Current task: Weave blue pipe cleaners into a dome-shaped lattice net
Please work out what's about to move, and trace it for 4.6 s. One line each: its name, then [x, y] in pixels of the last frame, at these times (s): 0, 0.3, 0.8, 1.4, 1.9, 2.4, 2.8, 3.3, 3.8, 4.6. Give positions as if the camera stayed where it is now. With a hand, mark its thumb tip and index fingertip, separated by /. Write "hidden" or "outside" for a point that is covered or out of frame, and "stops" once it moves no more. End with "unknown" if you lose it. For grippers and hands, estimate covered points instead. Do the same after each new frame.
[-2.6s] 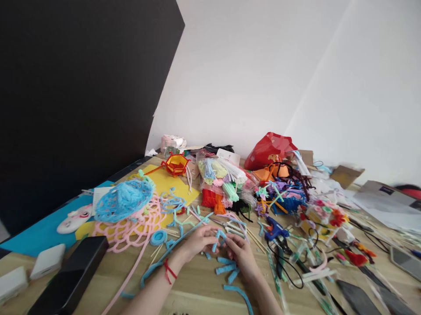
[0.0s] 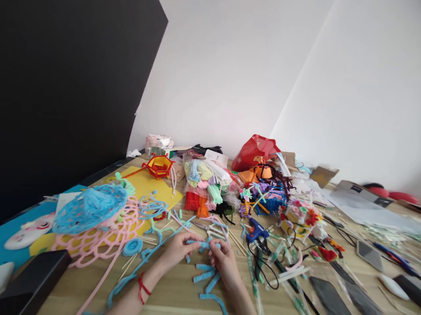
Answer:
short twisted blue pipe cleaner piece: [203, 245] [204, 245] [204, 244] [204, 240] [204, 239] [205, 231] [200, 221] [196, 224] [200, 228] [194, 235]
left hand: [202, 245]/[203, 243] [202, 243]/[202, 243] [201, 241]/[202, 241] [199, 239]/[202, 235] [199, 237]/[201, 236] [195, 230]/[197, 235] [191, 225]/[191, 231] [186, 225]/[185, 224] [190, 229]/[189, 229] [184, 242]/[187, 231]
right hand: [213, 244]/[211, 246] [212, 244]/[210, 245] [213, 243]/[209, 242] [213, 241]/[209, 239] [215, 241]/[210, 240] [213, 240]/[207, 240] [207, 229]/[206, 235] [214, 235]/[212, 230] [215, 234]/[215, 231] [202, 250]/[202, 239]

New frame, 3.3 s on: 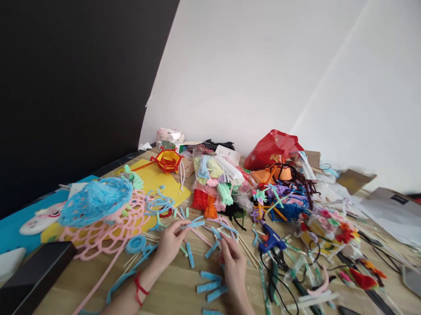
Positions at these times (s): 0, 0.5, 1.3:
short twisted blue pipe cleaner piece: [203, 226] [207, 231] [200, 238]
left hand: [192, 227]/[191, 224] [196, 232]/[195, 230] [189, 245]/[193, 232]
right hand: [223, 241]/[221, 235] [224, 240]/[224, 236] [208, 256]/[208, 243]

